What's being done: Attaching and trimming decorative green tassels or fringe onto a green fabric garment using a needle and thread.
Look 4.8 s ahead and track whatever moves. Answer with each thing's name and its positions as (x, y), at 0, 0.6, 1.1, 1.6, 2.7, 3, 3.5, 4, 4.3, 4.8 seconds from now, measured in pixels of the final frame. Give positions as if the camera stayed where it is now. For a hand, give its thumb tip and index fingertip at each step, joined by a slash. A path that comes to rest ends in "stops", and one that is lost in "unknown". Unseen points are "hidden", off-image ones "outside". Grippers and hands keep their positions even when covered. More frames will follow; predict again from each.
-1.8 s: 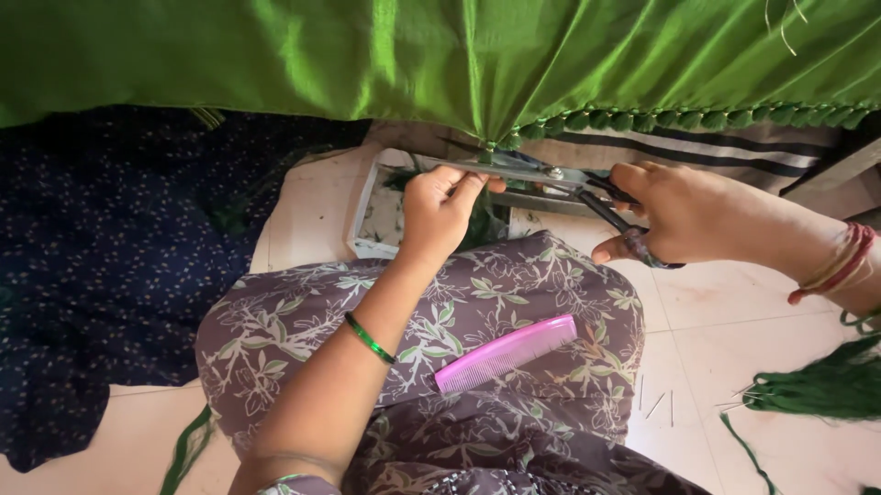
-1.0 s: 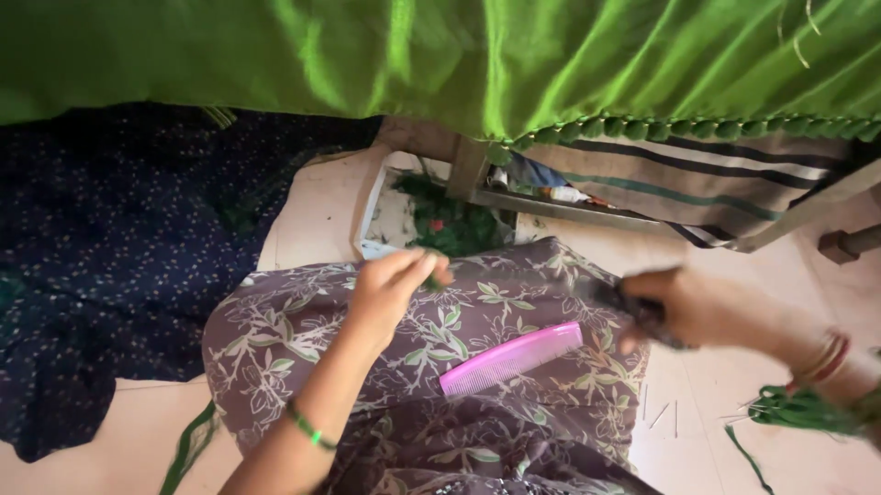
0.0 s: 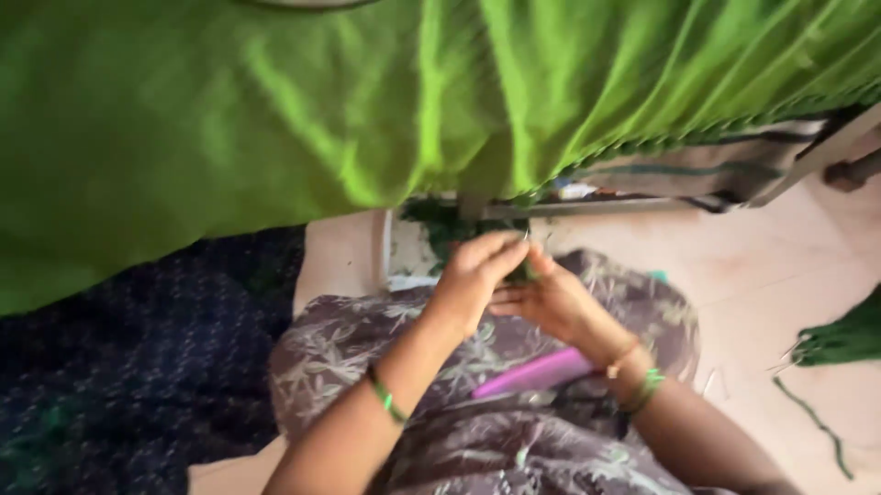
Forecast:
green thread bundle with needle: (520, 269) (605, 223) (637, 253) (602, 264) (589, 267) (531, 241) (507, 256) (483, 288) (505, 252) (511, 234)
green satin fabric with tassels: (447, 103) (482, 100) (492, 95) (519, 87) (493, 88) (480, 102) (451, 108) (451, 109) (458, 109) (466, 103)
left hand: (513, 241)/(526, 246) (482, 168)/(478, 169) (491, 149)/(503, 166) (571, 166)/(579, 141) (502, 272)/(487, 273) (486, 187)/(490, 198) (500, 223)/(506, 222) (498, 225)/(518, 251) (510, 224)/(514, 240) (500, 205)/(494, 260)
right hand: (529, 246)/(496, 253) (588, 212)/(588, 208) (647, 241)/(650, 236) (611, 250)/(614, 242) (661, 224)/(662, 220) (539, 216)/(531, 207) (539, 218)/(529, 218) (512, 243)/(513, 230) (549, 213)/(565, 197) (551, 203)/(561, 208)

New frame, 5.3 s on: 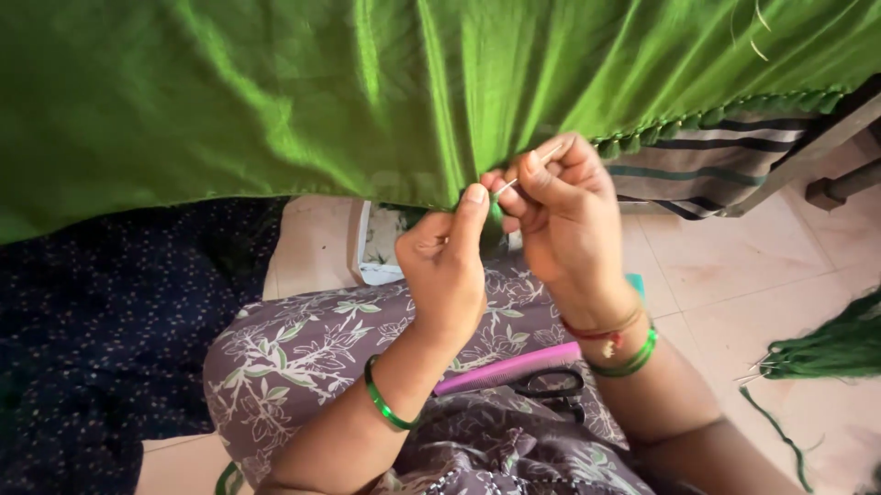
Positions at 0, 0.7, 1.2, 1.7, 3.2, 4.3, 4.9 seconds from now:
pink comb: (507, 368) (507, 368) (507, 368) (507, 368) (507, 368) (495, 343) (534, 185)
green thread bundle with needle: (491, 224) (494, 229) (492, 226) (490, 209) (482, 218) (473, 194) (471, 211)
left hand: (474, 196)/(485, 241) (477, 196)/(492, 235) (472, 196)/(475, 245) (484, 180)/(485, 207) (478, 212)/(497, 213) (475, 157)/(485, 170) (467, 169)/(476, 179)
right hand: (536, 157)/(543, 159) (536, 167)/(540, 174) (539, 155)/(548, 165) (548, 150)/(566, 151) (550, 249)/(509, 232) (543, 333)/(530, 321) (552, 183)/(527, 171)

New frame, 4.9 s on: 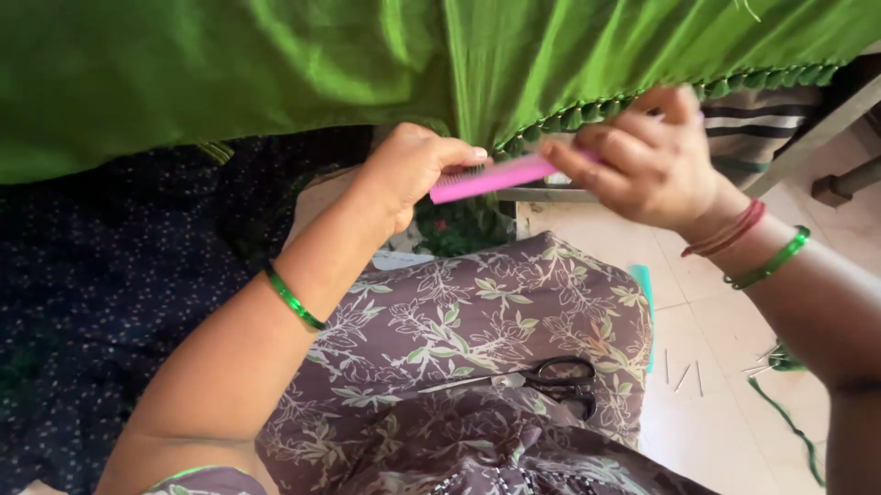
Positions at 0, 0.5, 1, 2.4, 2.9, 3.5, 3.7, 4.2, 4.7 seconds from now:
pink comb: (551, 164) (552, 197) (551, 209) (626, 218) (582, 158) (572, 194) (543, 277) (457, 295) (457, 295)
green thread bundle with needle: (479, 195) (472, 188) (467, 190) (479, 209) (475, 198) (478, 191) (485, 200) (477, 200) (493, 217)
green satin fabric with tassels: (447, 66) (434, 53) (421, 55) (452, 60) (452, 52) (442, 58) (441, 62) (431, 41) (471, 44)
left hand: (477, 152)/(485, 162) (475, 153)/(485, 163) (472, 150)/(481, 164) (488, 174)/(492, 189) (481, 158)/(480, 176) (488, 165)/(483, 182) (487, 171)/(494, 185) (478, 208)/(481, 207) (497, 188)/(507, 195)
right hand: (564, 167)/(540, 154) (569, 196)/(540, 190) (563, 214)/(540, 209) (558, 198)/(577, 198) (546, 186)/(517, 159) (552, 210)/(518, 191) (536, 299)/(509, 280) (485, 154)/(465, 159) (505, 208)/(486, 219)

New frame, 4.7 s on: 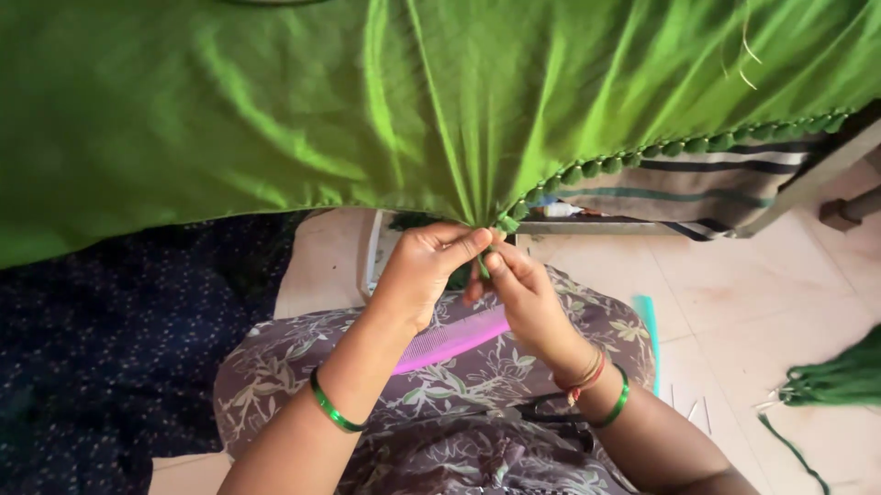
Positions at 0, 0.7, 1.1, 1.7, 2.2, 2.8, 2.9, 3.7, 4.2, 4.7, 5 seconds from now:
green thread bundle with needle: (482, 264) (477, 256) (477, 251) (493, 251) (479, 252) (480, 256) (479, 256) (471, 255) (477, 279) (479, 239) (472, 232)
thin gold thread: hidden (689, 43) (590, 154) (486, 269) (485, 291) (499, 289) (495, 290) (507, 278) (492, 234) (498, 239) (497, 232)
green satin fabric with tassels: (452, 107) (453, 108) (453, 104) (442, 124) (414, 129) (416, 131) (414, 131) (414, 128) (419, 128) (413, 117) (405, 117)
left hand: (483, 237)/(494, 243) (483, 234)/(474, 232) (461, 220)/(474, 222) (481, 237)/(495, 236) (469, 227)/(484, 229) (471, 229)/(485, 236) (472, 230)/(485, 237) (463, 227)/(480, 237) (489, 259)/(487, 265) (465, 218)/(478, 214) (462, 213)/(475, 207)
right hand: (493, 255)/(476, 265) (673, 129)/(665, 130) (530, 300)/(516, 295) (510, 297)/(490, 267) (520, 323)/(506, 265) (552, 298)/(544, 264) (550, 303)/(540, 282) (561, 325)/(542, 278) (522, 203)/(505, 201) (522, 239)/(515, 234) (541, 240)/(538, 235)

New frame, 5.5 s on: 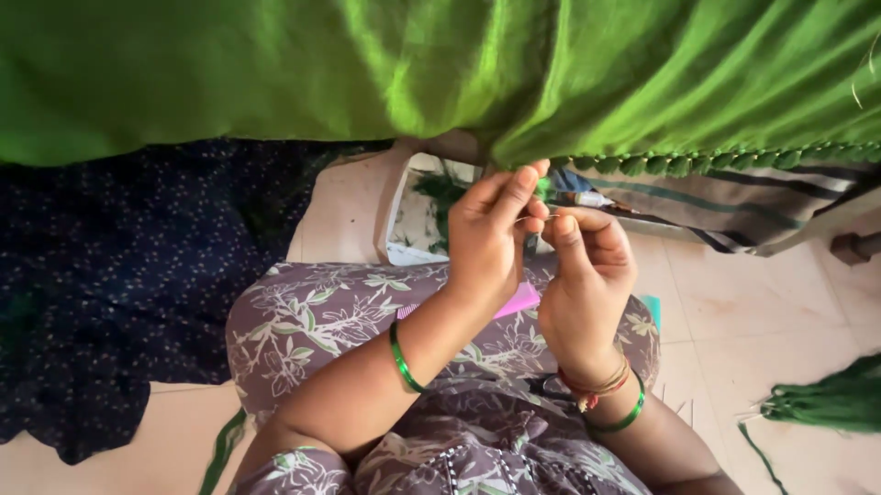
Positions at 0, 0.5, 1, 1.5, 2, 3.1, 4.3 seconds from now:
green thread bundle with needle: (541, 190) (543, 195) (539, 202) (540, 205) (543, 205) (531, 234) (515, 225)
thin gold thread: (540, 216) (538, 226) (526, 242) (511, 238) (542, 252) (558, 201) (520, 184)
green satin fabric with tassels: (482, 69) (486, 74) (491, 79) (496, 87) (497, 84) (500, 54) (491, 51)
left hand: (526, 176)/(540, 167) (525, 178)/(538, 175) (524, 178)/(537, 176) (523, 179)/(539, 180) (528, 177)/(544, 179) (552, 210)/(535, 218) (513, 193)/(520, 192)
right hand: (566, 223)/(564, 219) (575, 238)/(573, 235) (574, 247)/(564, 237) (537, 263)/(541, 242) (565, 278)/(568, 267) (606, 172)/(614, 61) (535, 200)/(539, 165)

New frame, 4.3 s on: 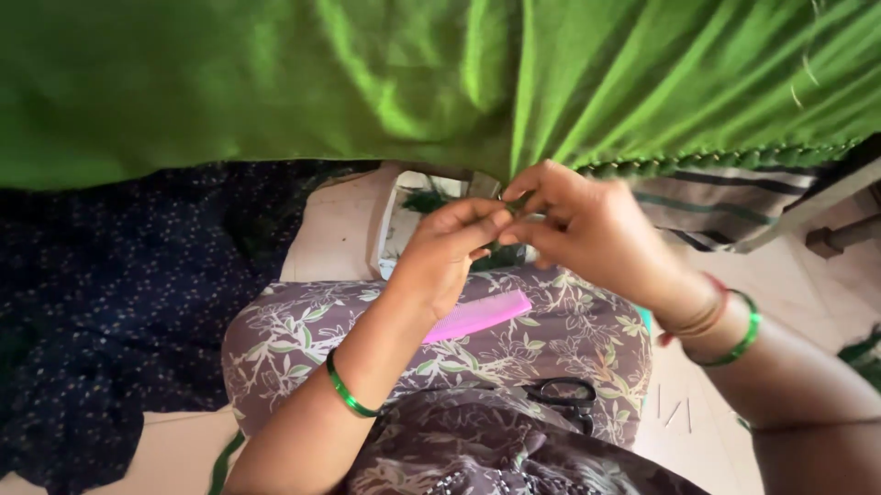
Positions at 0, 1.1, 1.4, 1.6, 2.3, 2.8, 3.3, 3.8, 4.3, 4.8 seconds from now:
green thread bundle with needle: (504, 247) (466, 224) (494, 242) (495, 244) (460, 226) (467, 221) (477, 227) (466, 221) (472, 226) (462, 220)
thin gold thread: (507, 209) (493, 201) (503, 211) (508, 214) (493, 202) (512, 186) (505, 208) (507, 210) (501, 203) (500, 200)
green satin fabric with tassels: (471, 83) (461, 76) (478, 87) (484, 91) (474, 82) (479, 84) (490, 95) (486, 94) (488, 93) (481, 96)
left hand: (500, 217)/(508, 215) (491, 216)/(487, 206) (490, 220)/(493, 211) (495, 223)/(497, 211) (489, 215)/(486, 205) (486, 209)/(489, 204) (498, 223)/(493, 208) (491, 213)/(484, 204) (498, 220)/(488, 207) (492, 197)/(482, 217)
right hand: (521, 226)/(523, 192) (497, 193)/(497, 187) (523, 226)/(518, 207) (533, 223)/(528, 213) (494, 191)/(486, 177) (520, 183)/(512, 162) (522, 206)/(519, 204) (531, 221)/(526, 211) (512, 209)/(506, 207) (511, 207)/(510, 210)

